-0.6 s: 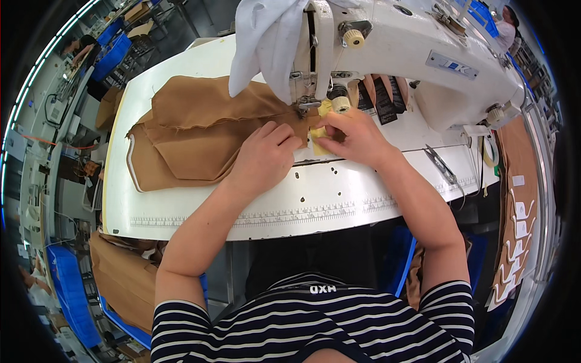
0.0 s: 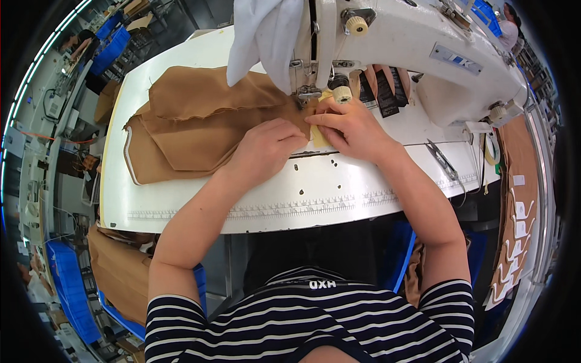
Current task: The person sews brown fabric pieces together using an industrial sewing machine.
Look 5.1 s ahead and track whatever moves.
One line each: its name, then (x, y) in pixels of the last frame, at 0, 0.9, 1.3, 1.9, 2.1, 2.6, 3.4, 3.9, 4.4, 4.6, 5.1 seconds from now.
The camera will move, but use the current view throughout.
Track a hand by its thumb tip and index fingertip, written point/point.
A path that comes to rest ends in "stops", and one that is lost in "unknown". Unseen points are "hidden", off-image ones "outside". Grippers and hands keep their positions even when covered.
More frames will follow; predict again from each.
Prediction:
brown fabric piece with white trim: (205, 123) (203, 121) (203, 122) (202, 119) (200, 120) (200, 118) (195, 112) (192, 153) (188, 181) (186, 182) (184, 184)
left hand: (290, 147)/(301, 142) (287, 142)/(303, 134) (285, 142)/(301, 133) (283, 132)/(299, 125) (282, 128)/(297, 119) (282, 122)/(295, 112) (265, 103)/(269, 90) (192, 150)/(190, 136) (189, 177)/(186, 167) (182, 180)/(177, 168) (150, 184)/(135, 167)
right hand: (325, 127)/(311, 119) (328, 134)/(317, 131) (328, 132)/(319, 132) (323, 127)/(316, 122) (320, 122)/(313, 116) (346, 85)/(346, 82) (332, 109)/(342, 113) (278, 174)/(277, 170) (289, 157)/(287, 140) (265, 159)/(260, 135) (271, 162)/(265, 142)

